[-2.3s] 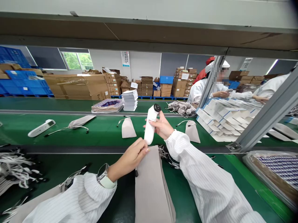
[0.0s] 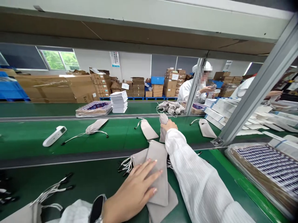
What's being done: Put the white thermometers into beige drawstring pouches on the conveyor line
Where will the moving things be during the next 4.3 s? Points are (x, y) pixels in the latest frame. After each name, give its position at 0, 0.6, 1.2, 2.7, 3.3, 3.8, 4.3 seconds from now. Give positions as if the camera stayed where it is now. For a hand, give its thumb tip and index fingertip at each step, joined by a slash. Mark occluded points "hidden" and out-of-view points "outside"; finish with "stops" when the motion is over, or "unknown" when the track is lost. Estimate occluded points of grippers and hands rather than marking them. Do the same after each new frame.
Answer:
beige drawstring pouch: (163, 127) (192, 130) stops
stack of beige pouches: (157, 173) (144, 183) (171, 173) (197, 164) stops
white thermometer: (54, 136) (54, 136) (54, 136) (54, 136) (54, 136) (104, 126) (116, 131)
beige drawstring pouch: hidden hidden (142, 190) (141, 187) (139, 182) (130, 183) (132, 179)
left hand: (154, 188)/(162, 172) (139, 161)/(139, 167) (130, 152)/(136, 160) (133, 158)/(133, 161) (134, 154)/(133, 158) (136, 162)/(141, 158) (130, 148)/(133, 156)
right hand: (161, 125)/(165, 122) (146, 163)/(151, 152) (170, 150)/(158, 146) (136, 160)/(139, 159) (137, 143)/(138, 146) (111, 135)/(111, 127) (136, 126)/(137, 120)

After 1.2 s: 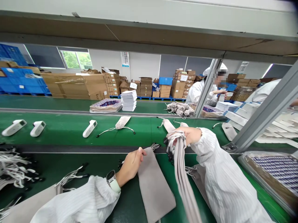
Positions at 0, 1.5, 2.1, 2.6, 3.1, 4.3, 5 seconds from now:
stack of beige pouches: (183, 173) (202, 164) stops
white thermometer: (90, 128) (90, 128) (90, 128) (121, 123) (145, 127) hidden hidden
beige drawstring pouch: (155, 185) (154, 178) (149, 174) (134, 174) (142, 172) (128, 166) (173, 128)
beige drawstring pouch: hidden hidden hidden hidden hidden (160, 176) (156, 170)
left hand: (141, 148)/(146, 157) (143, 155)/(143, 158) (144, 151)/(143, 155) (145, 159)/(151, 156) (142, 145)/(144, 153) (138, 137)/(137, 139) (145, 155)/(149, 147)
right hand: (183, 149)/(171, 145) (145, 157)/(148, 156) (147, 141)/(148, 144) (122, 131)/(122, 123) (148, 124)/(149, 118) (138, 153)/(134, 147) (171, 120)/(177, 112)

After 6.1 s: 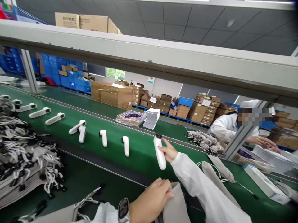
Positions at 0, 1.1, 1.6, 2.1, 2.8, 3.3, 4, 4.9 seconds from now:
beige drawstring pouch: (175, 206) outside (216, 181) outside stops
white thermometer: (126, 146) (126, 146) (126, 146) (156, 150) (225, 186) hidden hidden hidden
beige drawstring pouch: hidden hidden (182, 222) (176, 215) outside outside (209, 182) outside
white thermometer: (103, 138) (103, 138) (103, 138) (103, 138) (103, 138) (103, 138) (103, 138) (180, 159)
left hand: (171, 192)/(170, 197) (184, 198)/(185, 222) (159, 198)/(174, 204) (164, 199)/(168, 199) (172, 188)/(170, 193) (172, 188)/(169, 191) (173, 205)/(171, 187) (169, 204)/(168, 207)
right hand: (156, 147)/(161, 137) outside/(172, 202) (196, 165)/(199, 158) (153, 158)/(152, 146) (179, 169)/(174, 167) (185, 183)/(174, 197) (196, 163)/(199, 159) (173, 155)/(177, 145)

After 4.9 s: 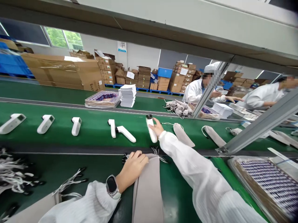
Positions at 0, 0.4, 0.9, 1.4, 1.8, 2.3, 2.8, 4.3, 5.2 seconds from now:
white thermometer: (151, 128) (148, 143) hidden hidden hidden hidden hidden hidden hidden
beige drawstring pouch: (148, 188) (153, 187) (173, 189) (188, 136) (191, 136) stops
white thermometer: (127, 134) (127, 134) (127, 134) (127, 134) (153, 130) (176, 136) hidden hidden hidden
beige drawstring pouch: hidden hidden (181, 175) (169, 170) (164, 182) (164, 184) (164, 186) (182, 192) (240, 136)
white thermometer: (112, 128) (112, 128) (112, 128) (112, 128) (112, 128) (112, 128) (112, 128) (112, 128) (177, 126)
beige drawstring pouch: hidden hidden hidden hidden hidden hidden hidden (188, 182) (161, 188)
left hand: (146, 161)/(147, 163) (144, 153)/(145, 156) (147, 162)/(142, 177) (159, 183)/(163, 175) (146, 163)/(149, 157) (145, 164)/(149, 163) (145, 164)/(148, 162) (158, 162)/(152, 180) (151, 162)/(151, 160)
right hand: (149, 126)/(153, 117) (148, 138)/(149, 137) (166, 151)/(163, 147) (177, 126)/(181, 122) (149, 134)/(149, 125) (161, 124)/(163, 118) (161, 129)/(163, 121) (171, 169)/(164, 153) (175, 130)/(174, 124)

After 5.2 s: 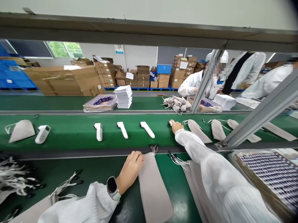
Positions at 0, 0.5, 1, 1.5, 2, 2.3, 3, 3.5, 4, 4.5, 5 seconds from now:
white thermometer: (172, 123) (166, 128) (145, 153) hidden hidden hidden hidden hidden hidden hidden hidden
beige drawstring pouch: (154, 187) (155, 190) (133, 202) (148, 200) (199, 161) (193, 125) (230, 138) stops
white thermometer: (148, 129) (148, 129) (148, 129) (148, 129) (148, 129) (148, 129) (185, 122) (158, 144) hidden hidden hidden
beige drawstring pouch: hidden hidden (160, 200) (160, 200) (160, 200) (163, 190) (165, 195) (169, 205) (160, 207) (193, 133) (211, 131)
white thermometer: (123, 129) (123, 129) (123, 129) (123, 129) (123, 129) (123, 129) (123, 129) (123, 129) (123, 129) (123, 129) (182, 124)
beige drawstring pouch: hidden hidden hidden hidden hidden hidden hidden (187, 219) (187, 219) (172, 187) (170, 187)
left hand: (144, 161)/(145, 159) (146, 162)/(145, 164) (142, 152)/(142, 155) (138, 162)/(134, 170) (148, 157)/(149, 152) (144, 163)/(145, 162) (147, 168)/(150, 169) (152, 158)/(155, 162) (145, 164)/(144, 170) (153, 156)/(152, 156) (149, 165)/(150, 164)
right hand: (172, 127)/(171, 121) (165, 120)/(170, 112) (144, 140)/(143, 149) (165, 145)/(163, 147) (175, 134)/(178, 124) (188, 123)/(191, 119) (178, 121)/(178, 116) (155, 147)/(147, 135) (169, 149)/(164, 144) (183, 125)/(186, 117) (180, 125)/(181, 119)

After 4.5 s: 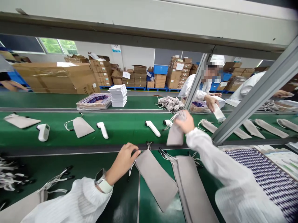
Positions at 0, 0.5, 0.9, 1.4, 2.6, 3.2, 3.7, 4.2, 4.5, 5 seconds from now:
beige drawstring pouch: (177, 130) (192, 128) (192, 128) (192, 128) (192, 128) hidden hidden hidden hidden hidden
white thermometer: (168, 123) (171, 123) (167, 119) (138, 142) hidden hidden hidden hidden hidden hidden
beige drawstring pouch: (156, 179) (157, 179) (156, 179) (156, 182) (148, 164) (168, 137) stops
white thermometer: (153, 128) (153, 128) (153, 128) (153, 128) (153, 128) (181, 124) (155, 126) (120, 147) (122, 147) (122, 156)
beige drawstring pouch: hidden hidden hidden hidden (124, 191) (140, 185) (142, 182) (145, 190) (145, 189) (140, 197)
left hand: (141, 152)/(141, 152) (139, 161)/(140, 161) (139, 164)/(140, 163) (142, 163)/(140, 164) (142, 148)/(142, 157) (130, 159)/(130, 159) (128, 162)/(129, 163) (129, 170)/(127, 169) (130, 171)/(127, 172) (128, 158)/(126, 159)
right hand: (172, 123)/(175, 116) (171, 124)/(172, 119) (169, 115)/(170, 106) (141, 130)/(144, 122) (144, 157)/(144, 149) (179, 119)/(180, 118) (160, 115)/(164, 108) (125, 137)/(129, 128) (126, 137)/(130, 129) (124, 146)/(125, 156)

